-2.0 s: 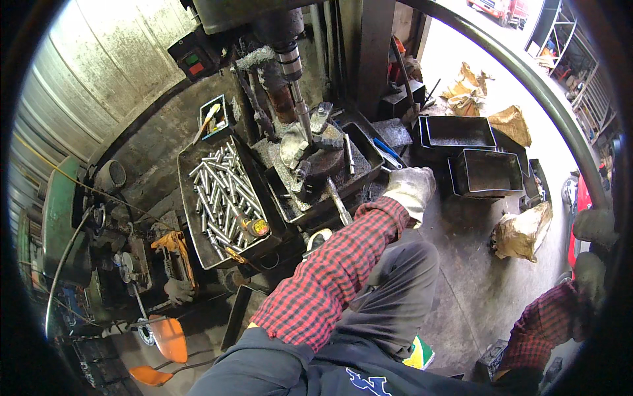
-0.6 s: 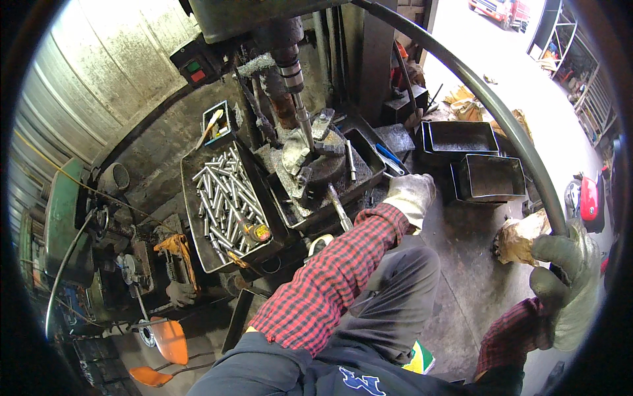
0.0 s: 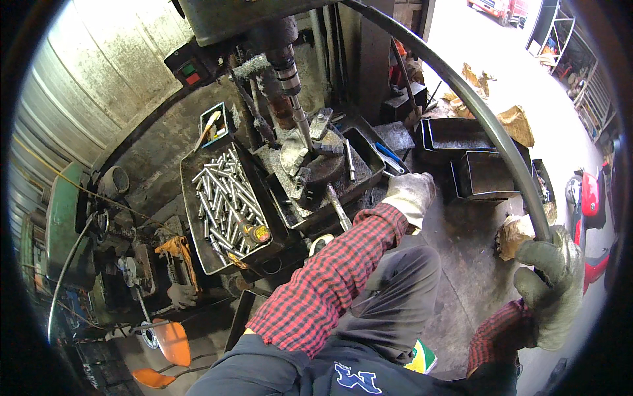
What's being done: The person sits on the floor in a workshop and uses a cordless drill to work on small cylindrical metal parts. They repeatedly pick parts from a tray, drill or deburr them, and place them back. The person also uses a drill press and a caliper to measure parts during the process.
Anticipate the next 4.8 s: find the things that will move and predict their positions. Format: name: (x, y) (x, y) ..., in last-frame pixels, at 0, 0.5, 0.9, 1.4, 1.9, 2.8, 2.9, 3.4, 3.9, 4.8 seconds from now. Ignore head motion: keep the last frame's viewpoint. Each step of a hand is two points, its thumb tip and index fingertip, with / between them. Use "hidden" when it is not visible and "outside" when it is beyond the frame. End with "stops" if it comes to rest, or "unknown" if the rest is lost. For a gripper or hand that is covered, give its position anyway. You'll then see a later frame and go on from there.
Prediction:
long curved drill press feed lever: (468, 97) (459, 103) (453, 109) (443, 112) (440, 112) (451, 110) (445, 109) (433, 108) (459, 106) (485, 100)
right hand: (519, 278)/(528, 257) (509, 278)/(515, 258) (497, 276)/(502, 258) (483, 280)/(488, 260) (487, 275)/(486, 259) (499, 269)/(500, 241) (497, 268)/(494, 245) (483, 272)/(480, 251) (509, 275)/(513, 249) (529, 279)/(540, 236)

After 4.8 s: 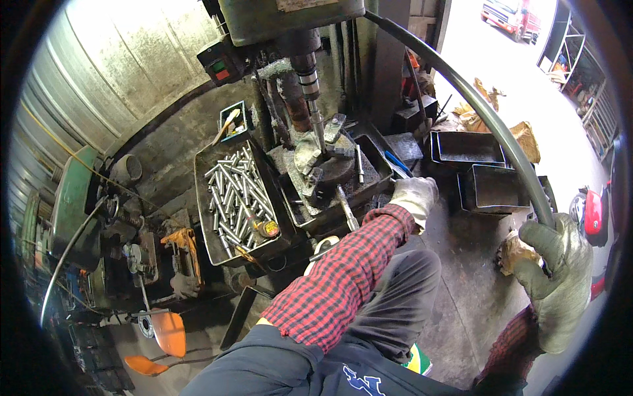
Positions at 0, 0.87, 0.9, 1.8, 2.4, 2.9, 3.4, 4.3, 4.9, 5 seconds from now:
long curved drill press feed lever: (483, 109) (502, 96) (503, 96) (524, 78) (534, 63) (538, 55) (482, 114) (483, 134) stops
T-handle chuck key: (352, 221) (351, 221) (351, 221) (350, 221) (350, 221) (348, 222) (344, 237) (349, 223) stops
left hand: (426, 194)/(424, 194) (424, 198)/(423, 196) (424, 199)/(423, 197) (422, 206)/(423, 198) (425, 198)/(424, 196) (421, 209)/(422, 200) (274, 228)/(280, 235) (414, 213)/(420, 200) (425, 197)/(423, 183) (424, 197)/(422, 183)
right hand: (523, 274)/(532, 232) (535, 265)/(561, 224) (535, 264)/(562, 222) (577, 258)/(589, 197) (549, 264)/(569, 204) (542, 265)/(570, 201) (515, 252)/(554, 209) (443, 174)/(445, 152) (381, 173)/(388, 171) (382, 172)/(389, 171)

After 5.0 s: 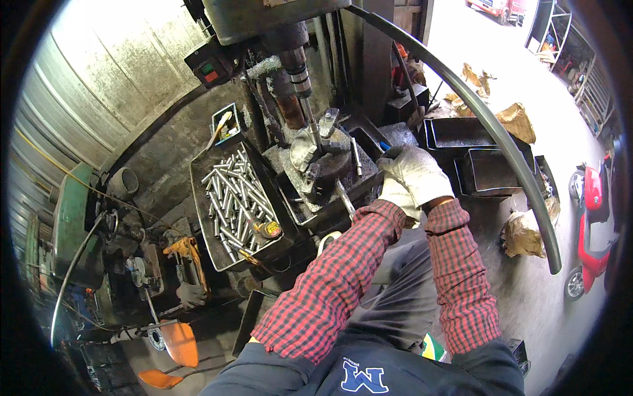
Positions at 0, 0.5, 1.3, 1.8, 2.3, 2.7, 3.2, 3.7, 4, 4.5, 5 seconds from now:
T-handle chuck key: (352, 211) (351, 211) (309, 248) (353, 241) stops
yellow air blow gun: (249, 256) (249, 256) (249, 256) (256, 243) (341, 201) (334, 181) (331, 161) (331, 161) (326, 165) (322, 174) (337, 184)
left hand: (424, 185)/(420, 170) (423, 185)/(420, 168) (322, 254)/(313, 242) (268, 246)/(265, 248) (304, 266)/(294, 237) (293, 290)/(284, 273) (294, 289)/(285, 272) (292, 290)/(284, 274) (291, 289)/(282, 274) (292, 290)/(282, 273) (284, 289)/(274, 275)
right hand: (380, 163)/(387, 161) (381, 162)/(388, 161) (447, 219)/(452, 199) (343, 296)/(340, 270) (326, 212)/(336, 196) (322, 186)/(336, 187) (317, 167)/(333, 174) (318, 170)/(333, 180) (321, 174)/(330, 184) (323, 189)/(325, 187) (339, 196)/(341, 193)

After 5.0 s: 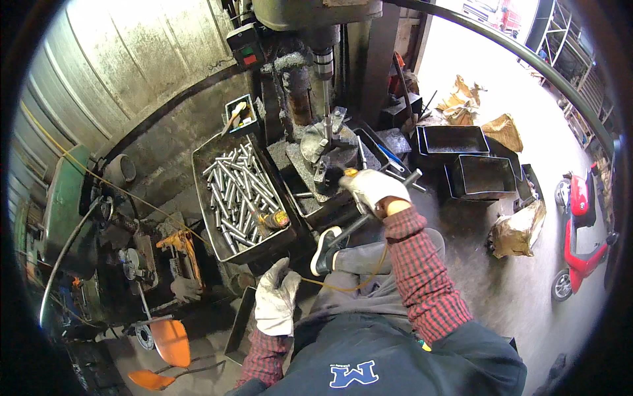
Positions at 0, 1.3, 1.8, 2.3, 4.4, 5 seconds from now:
yellow air blow gun: (349, 173) (327, 150) (325, 144) (357, 133) (264, 244) (264, 244)
left hand: (295, 276)/(285, 261) (294, 276)/(282, 261) (276, 281)/(267, 269) (279, 276)/(268, 264) (282, 302)/(269, 296) (270, 255)/(262, 242)
right hand: (350, 185)/(351, 183) (334, 167)/(337, 166) (338, 163)/(337, 161) (347, 141)/(362, 147) (388, 155)/(380, 171) (298, 248)/(297, 240)

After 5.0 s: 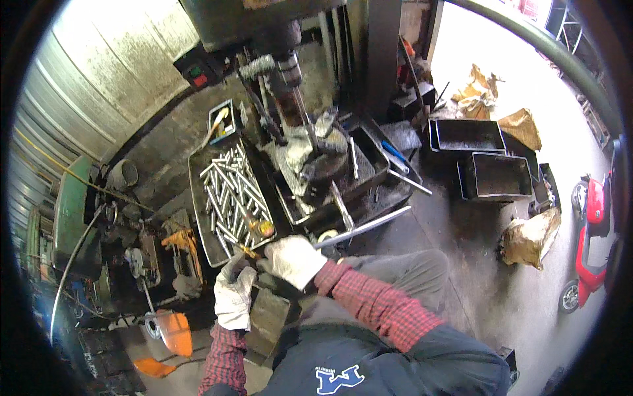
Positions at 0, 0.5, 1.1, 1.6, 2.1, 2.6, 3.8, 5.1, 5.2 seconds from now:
T-handle chuck key: (352, 231) (353, 230) (351, 230) (352, 230) (344, 216) (351, 229) stops
yellow air blow gun: (248, 252) (248, 252) (248, 252) (248, 252) (248, 252) (248, 252) (284, 300) (293, 307) (291, 306)
cylindrical steel tube part: (311, 136) (311, 134) (306, 133) (294, 130) (228, 267) (226, 291) (193, 317) (192, 324) (192, 325)
left hand: (248, 269)/(242, 255) (320, 145)/(322, 136) (317, 147)/(317, 142) (296, 132)/(294, 126) (247, 265)/(239, 252) (243, 287)/(233, 277) (202, 314)/(195, 304) (215, 324)/(208, 308) (214, 324)/(208, 308)
right hand: (280, 261)/(279, 252) (368, 229)/(371, 215) (356, 250)/(352, 232) (387, 227)/(396, 193) (337, 218)/(335, 209) (351, 232)/(365, 202) (266, 320)/(269, 298) (267, 329)/(269, 303) (267, 330)/(268, 305)

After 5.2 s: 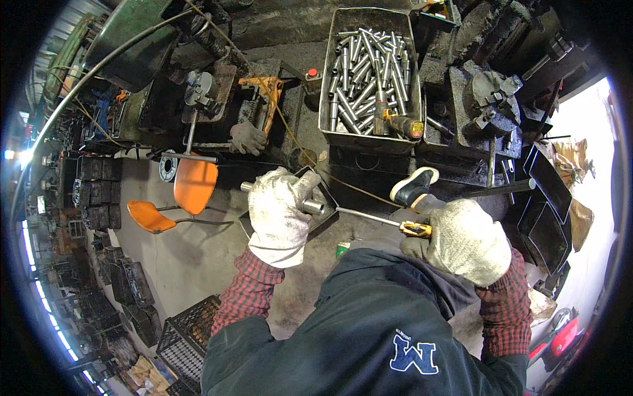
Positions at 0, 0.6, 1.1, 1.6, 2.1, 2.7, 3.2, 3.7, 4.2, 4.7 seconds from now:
yellow air blow gun: (414, 229) (422, 228) (398, 220) (400, 223) (408, 228) (420, 242) (403, 232) (381, 234) (374, 233) (440, 239)
cylindrical steel tube part: (285, 197) (299, 204) (308, 198) (317, 203) (314, 200) (292, 196) (292, 192) (318, 204) (315, 204) (301, 187)
left hand: (305, 205)/(314, 181) (306, 200)/(305, 179) (321, 203)/(316, 179) (326, 208)/(330, 184) (312, 199)/(320, 178) (307, 199)/(319, 175) (311, 193)/(322, 170) (340, 206)/(364, 188) (342, 201)/(353, 183) (320, 182)/(314, 160)
right hand: (404, 249)/(414, 219) (409, 248)/(418, 209) (390, 240)/(405, 222) (395, 243)/(408, 217) (409, 245)/(414, 219) (419, 254)/(439, 240) (397, 250)/(411, 223) (381, 254)/(395, 232) (374, 265)/(392, 242) (419, 260)/(432, 228)

